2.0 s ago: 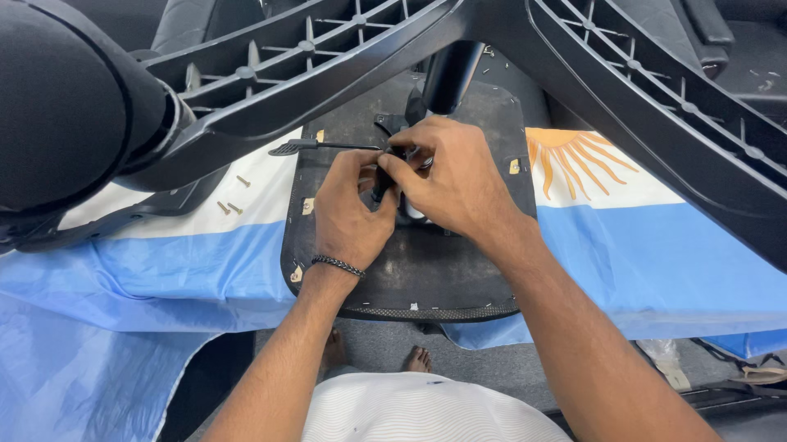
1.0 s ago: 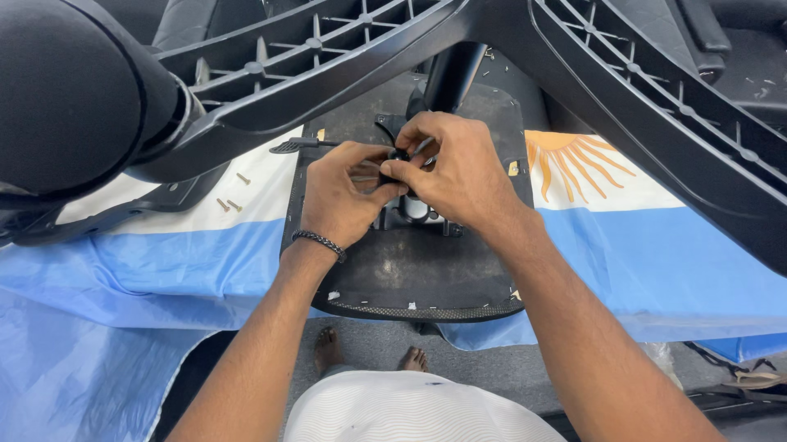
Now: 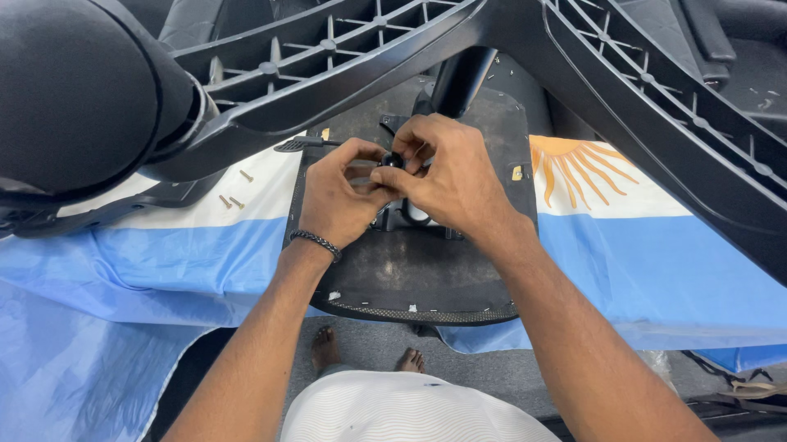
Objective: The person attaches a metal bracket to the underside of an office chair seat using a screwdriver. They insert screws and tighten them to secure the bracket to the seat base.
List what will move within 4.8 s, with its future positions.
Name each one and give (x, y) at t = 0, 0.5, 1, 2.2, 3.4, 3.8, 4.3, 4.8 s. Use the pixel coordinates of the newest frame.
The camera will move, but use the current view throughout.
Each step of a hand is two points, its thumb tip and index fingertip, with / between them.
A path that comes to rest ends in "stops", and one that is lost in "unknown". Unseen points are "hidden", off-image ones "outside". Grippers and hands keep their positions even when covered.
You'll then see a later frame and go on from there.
right hand: (379, 174)/(401, 154) (380, 172)/(406, 157) (386, 171)/(406, 157) (393, 168)/(387, 146) (384, 170)/(402, 154) (385, 169)/(402, 153) (384, 171)/(405, 158) (388, 170)/(405, 152)

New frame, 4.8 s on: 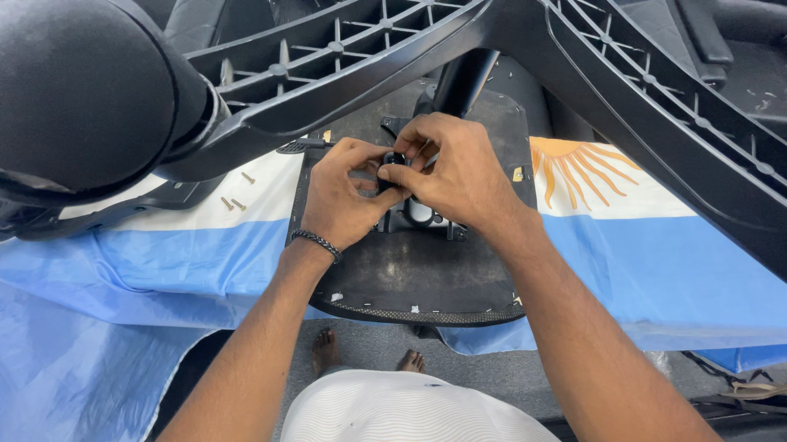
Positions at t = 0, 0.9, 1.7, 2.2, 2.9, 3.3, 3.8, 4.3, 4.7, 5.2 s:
left hand: (405, 194)/(395, 156) (397, 185)/(396, 142) (398, 186)/(386, 154) (398, 185)/(385, 147) (400, 187)/(395, 157) (404, 191)/(392, 143) (400, 189)/(398, 149) (396, 181)/(390, 146) stops

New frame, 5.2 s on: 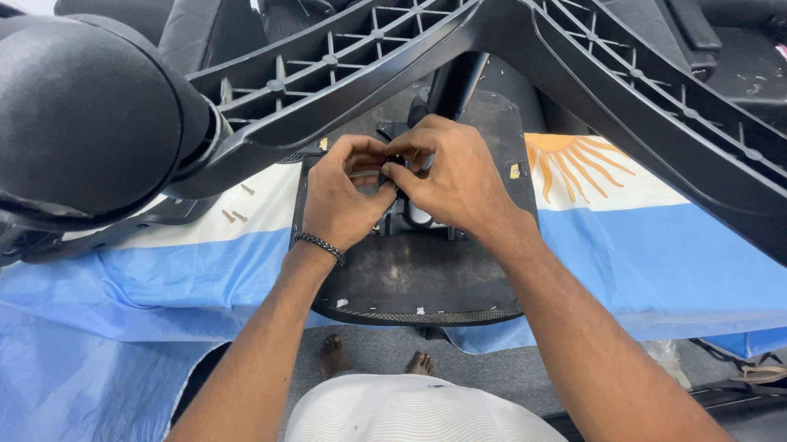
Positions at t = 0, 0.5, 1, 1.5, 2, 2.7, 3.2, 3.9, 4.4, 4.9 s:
left hand: (398, 183)/(383, 148) (397, 183)/(383, 149) (398, 181)/(383, 140) (398, 185)/(383, 145) (396, 185)/(388, 142) (398, 187)/(388, 148) (401, 193)/(393, 152) (402, 195)/(394, 161) (412, 200)/(399, 160) (407, 200)/(401, 157)
right hand: (387, 169)/(391, 152) (388, 170)/(399, 150) (391, 169)/(400, 151) (396, 168)/(395, 152) (398, 167)/(393, 149) (390, 169)/(395, 150) (387, 173)/(399, 155) (386, 176)/(409, 160) (391, 177)/(415, 171) (385, 178)/(403, 163)

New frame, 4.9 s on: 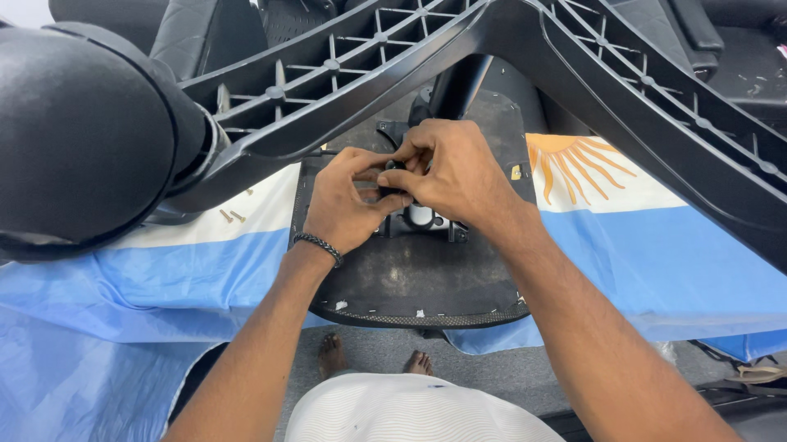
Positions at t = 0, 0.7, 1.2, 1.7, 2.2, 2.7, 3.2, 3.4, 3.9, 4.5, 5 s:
black-handled screwdriver: (391, 172) (395, 169) (396, 171) (395, 172) (397, 173) (394, 172) (401, 171) (401, 176) (384, 215) (380, 220) (384, 222)
left hand: (408, 201)/(402, 158) (398, 197)/(390, 168) (403, 200)/(391, 172) (404, 205)/(392, 173) (395, 197)/(398, 163) (404, 193)/(391, 162) (402, 200)/(398, 164) (399, 199)/(399, 167) (362, 253)/(370, 236) (363, 258)/(369, 242) (366, 254)/(374, 235)
right hand: (386, 178)/(404, 164) (391, 179)/(417, 170) (387, 182)/(416, 173) (388, 178)/(410, 173) (396, 177)/(396, 157) (395, 181)/(384, 152) (389, 180)/(423, 184) (396, 197)/(400, 168) (402, 212)/(397, 204) (392, 229)/(409, 206) (414, 221)/(413, 212)

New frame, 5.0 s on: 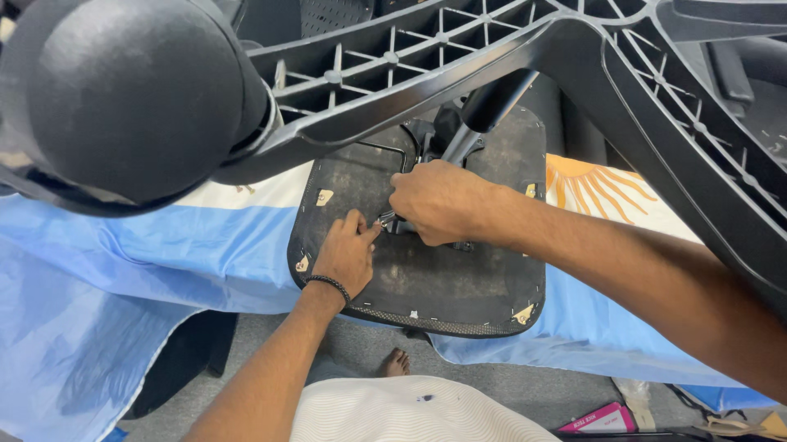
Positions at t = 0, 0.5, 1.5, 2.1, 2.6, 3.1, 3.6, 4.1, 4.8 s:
black-handled screwdriver: (395, 216) (396, 219) (399, 205) (404, 211) (415, 237) (367, 243) (303, 220) (297, 213) (303, 213)
left hand: (368, 246)/(379, 229) (376, 245)/(376, 228) (375, 244)/(379, 231) (376, 240)/(380, 232) (368, 259)/(375, 222) (320, 238)/(318, 228) (267, 227)/(263, 216) (259, 215)/(258, 193) (278, 207)/(281, 202)
right hand: (424, 219)/(425, 211) (413, 218)/(421, 192) (417, 203)/(422, 202) (425, 211)/(432, 205) (426, 244)/(416, 233) (369, 264)/(364, 252) (304, 241)/(307, 233) (289, 228)/(298, 223) (292, 222)/(297, 227)

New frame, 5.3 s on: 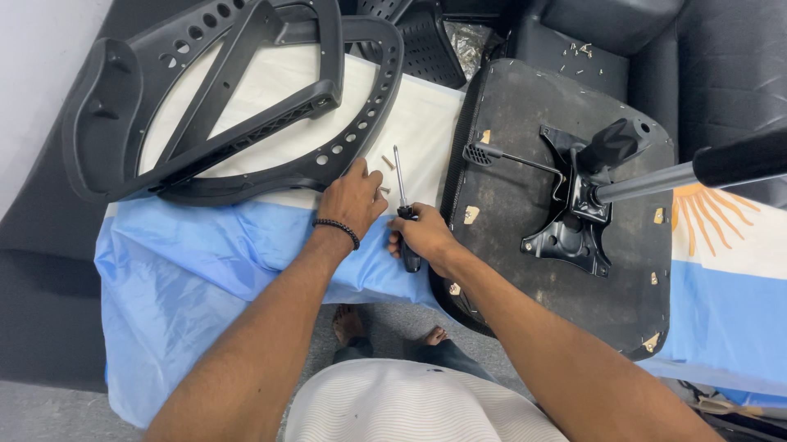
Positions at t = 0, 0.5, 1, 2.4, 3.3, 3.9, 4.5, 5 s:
black-handled screwdriver: (405, 211) (407, 213) (468, 268) (603, 325) (622, 316) (686, 309) (685, 299) (682, 283)
metal screw: hidden (378, 216) (438, 263) (595, 285) (609, 274) stops
left hand: (379, 197)/(373, 192) (380, 215)/(373, 214) (431, 259)/(426, 251) (570, 276)/(570, 268) (581, 263)/(586, 258) (578, 263)/(579, 258) (575, 265)/(576, 252) (578, 266)/(582, 258)
right hand: (389, 221)/(392, 226) (399, 229)/(399, 230) (465, 283)/(464, 288) (604, 348)/(595, 335) (622, 339)/(616, 325) (698, 333)/(700, 311) (696, 314)/(705, 297) (705, 294)/(699, 277)

